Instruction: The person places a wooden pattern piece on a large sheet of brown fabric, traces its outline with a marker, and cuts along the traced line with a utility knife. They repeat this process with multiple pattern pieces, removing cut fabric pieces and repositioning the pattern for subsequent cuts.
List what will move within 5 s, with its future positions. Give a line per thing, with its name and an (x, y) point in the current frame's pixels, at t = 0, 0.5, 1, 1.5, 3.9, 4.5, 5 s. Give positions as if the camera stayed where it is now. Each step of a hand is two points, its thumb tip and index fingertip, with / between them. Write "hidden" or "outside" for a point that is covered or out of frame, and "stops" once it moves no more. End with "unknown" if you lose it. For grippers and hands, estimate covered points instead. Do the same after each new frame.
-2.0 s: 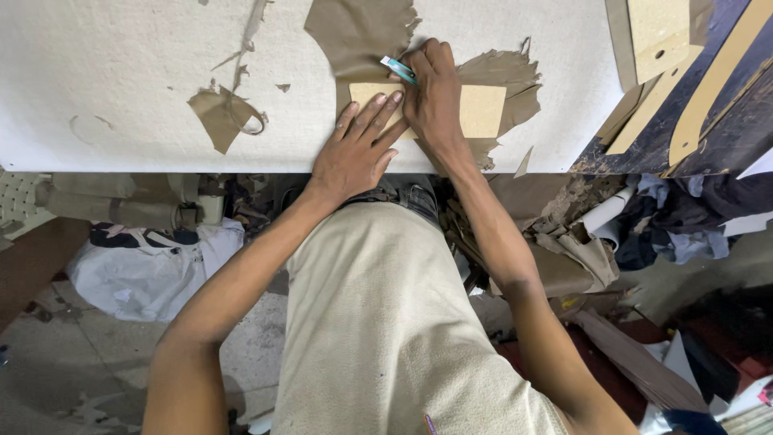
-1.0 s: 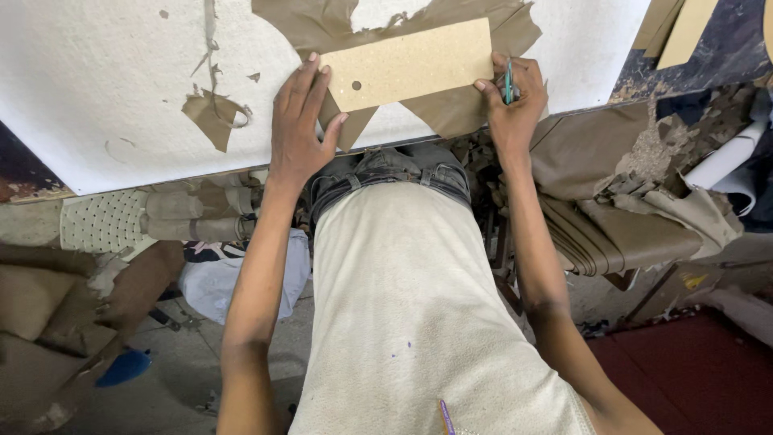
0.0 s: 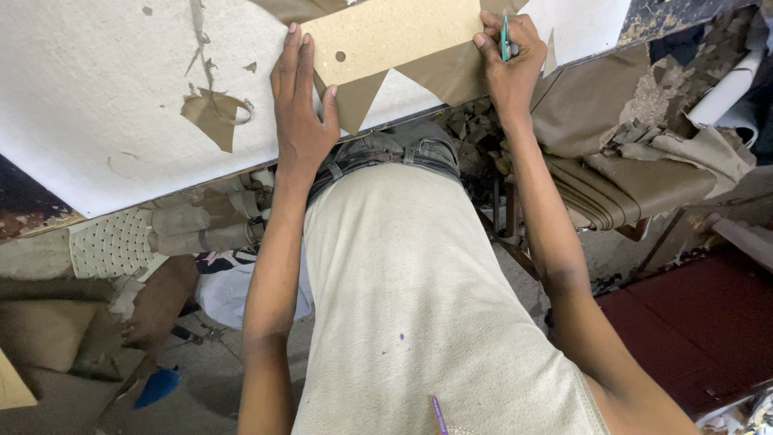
short rectangular tan pattern piece: (393, 36) (396, 26) (423, 23) (382, 36) (402, 37) (395, 25) (453, 66)
teal utility knife: (505, 37) (428, 17) (415, 15) (485, 16) (441, 64) (511, 47) (547, 42)
left hand: (330, 86)/(308, 39) (379, 103)/(345, 45) (403, 113)/(380, 52) (391, 82)/(404, 16) (373, 11)/outside (390, 66)/outside (450, 92)/(455, 83)
right hand: (476, 39)/(482, 18) (445, 40)/(439, 4) (353, 53)/(340, 29) (482, 11)/outside (386, 95)/(363, 76) (516, 56)/(514, 35) (532, 39)/(520, 32)

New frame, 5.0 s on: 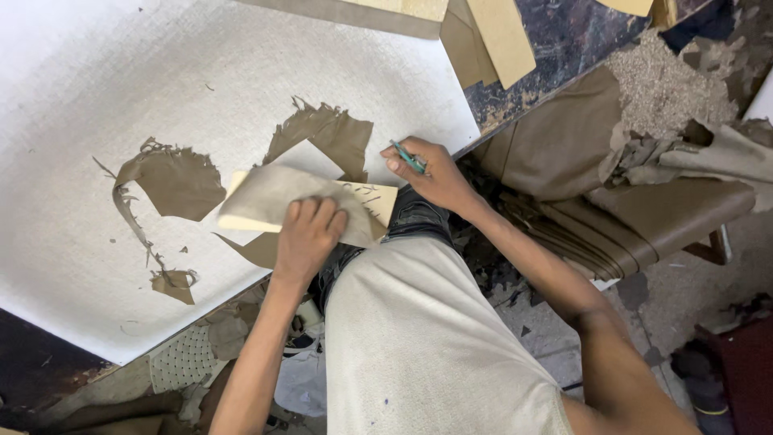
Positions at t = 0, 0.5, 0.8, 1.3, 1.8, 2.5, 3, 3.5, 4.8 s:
short rectangular tan pattern piece: (332, 203) outside outside hidden hidden hidden hidden hidden hidden
teal utility knife: (408, 158) (516, 71) outside outside outside hidden hidden hidden hidden
ragged brown leather remnant: (338, 139) (338, 139) (338, 139) (338, 139) (338, 139) (333, 198) (365, 223) hidden hidden
brown leather offcut with thin tail: (175, 181) (175, 181) (190, 189) (219, 201) (177, 258) (258, 236) (346, 227) hidden hidden
rectangular cut leather piece: (290, 199) (451, 38) outside outside hidden hidden hidden hidden hidden
left hand: (337, 223)/(338, 215) (284, 107)/(288, 95) (154, 167)/(139, 166) (247, 206)/(241, 201) (192, 261)/(182, 261) (273, 242)/(260, 233) (348, 241)/(358, 212) (386, 316)/(413, 315) (226, 199)/(223, 182)
right hand: (388, 164)/(385, 157) (488, 77)/(490, 77) outside outside outside (356, 174)/(353, 170) (360, 228)/(357, 201) (433, 257)/(439, 231) (340, 220)/(337, 192)

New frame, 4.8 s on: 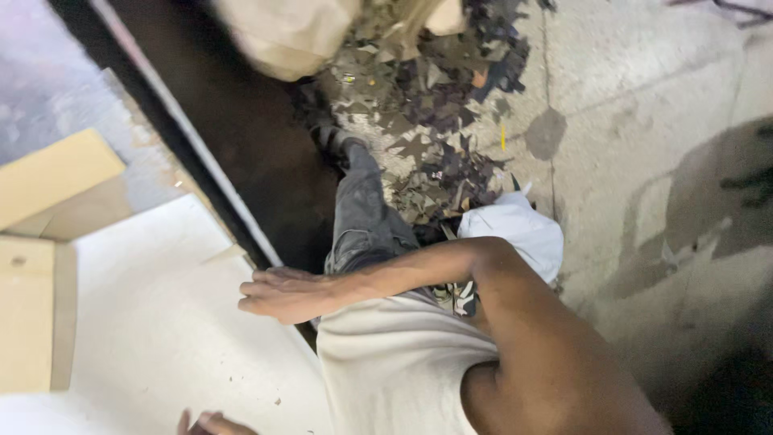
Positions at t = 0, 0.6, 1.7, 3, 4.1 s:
left hand: (214, 416)/(205, 409) (322, 415)/(315, 411) outside (306, 351)/(278, 362) (357, 434)/(347, 423)
right hand: (278, 308)/(248, 308) (268, 370)/(262, 373) outside outside (174, 391)/(167, 364)

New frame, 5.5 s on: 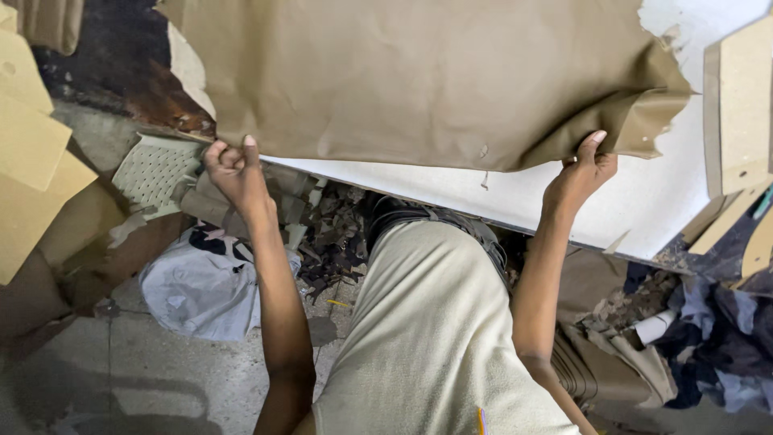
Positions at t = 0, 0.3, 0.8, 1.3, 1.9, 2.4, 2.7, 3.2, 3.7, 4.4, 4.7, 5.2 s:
brown leather hide with holes: (423, 73) (410, 78) (422, 93) (447, 121) (440, 39) (440, 39) (440, 39) (440, 39) (440, 39) outside outside outside
long tapered brown leather hide: hidden hidden hidden hidden hidden hidden hidden outside outside (245, 421) (296, 263) (420, 325)
left hand: (248, 139)/(228, 137) (249, 143)/(231, 134) (244, 159)/(219, 140) (414, 162)/(407, 120) (339, 138)/(303, 110) (327, 121)/(317, 88) outside outside outside (362, 216)/(370, 225) (380, 240)/(373, 223) (371, 207)/(373, 175)
right hand: (601, 131)/(586, 142) (601, 131)/(584, 128) (593, 208)/(612, 202) (465, 165)/(486, 133) (558, 169)/(596, 148) (558, 163)/(587, 144) (559, 159)/(586, 139) (556, 164)/(581, 143) (463, 199)/(475, 159) outside outside (429, 184)/(383, 179)

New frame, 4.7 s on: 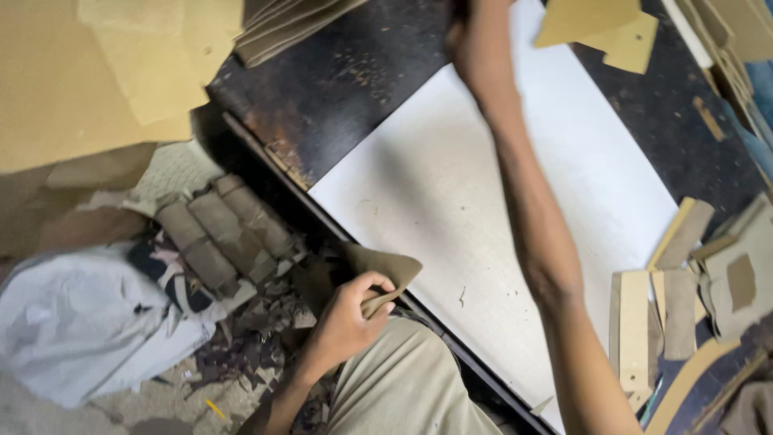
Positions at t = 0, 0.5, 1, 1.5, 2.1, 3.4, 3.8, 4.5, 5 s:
brown leather hide with holes: (430, 68) (352, 9) stops
long tapered brown leather hide: (377, 271) (525, 269) (629, 242) (608, 260) (584, 276) (584, 276) (584, 276) (584, 276) (599, 270)
long brown leather strip: (615, 324) (615, 324) (615, 324) (615, 324) (618, 323) (506, 298) (502, 298) (636, 336) (636, 336)
long rectangular tan pattern piece: (634, 336) (634, 336) (634, 336) (634, 336) (629, 334) (649, 374) stops
left hand: (391, 306)/(390, 292) (437, 260)/(445, 241) unknown
right hand: (479, 36)/(471, 10) (450, 277)/(425, 257) (720, 383)/(732, 376) (557, 363)/(560, 344) (609, 364)/(615, 352) (494, 326)/(489, 317) (489, 324)/(486, 316) (546, 369)/(553, 365) (501, 355)/(513, 361)

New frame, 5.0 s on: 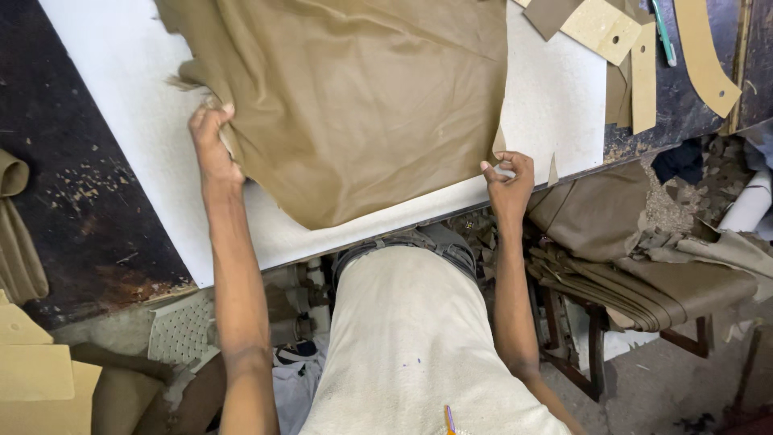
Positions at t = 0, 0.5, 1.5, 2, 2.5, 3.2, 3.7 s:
long tapered brown leather hide: (356, 97) (354, 150) (182, 173) (155, 226) (210, 225) (263, 180) (297, 190)
left hand: (237, 117)/(232, 116) (271, 200)/(280, 127) (167, 297)/(136, 290) (195, 332)/(139, 361) (225, 358)/(180, 378) (126, 261)/(97, 265) (138, 272)/(96, 282)
right hand: (483, 166)/(498, 157) (575, 47)/(578, 39) (455, 115)/(462, 129) (514, 115)/(516, 90) (541, 154)/(523, 148) (524, 129)/(545, 102) (513, 136)/(542, 130)

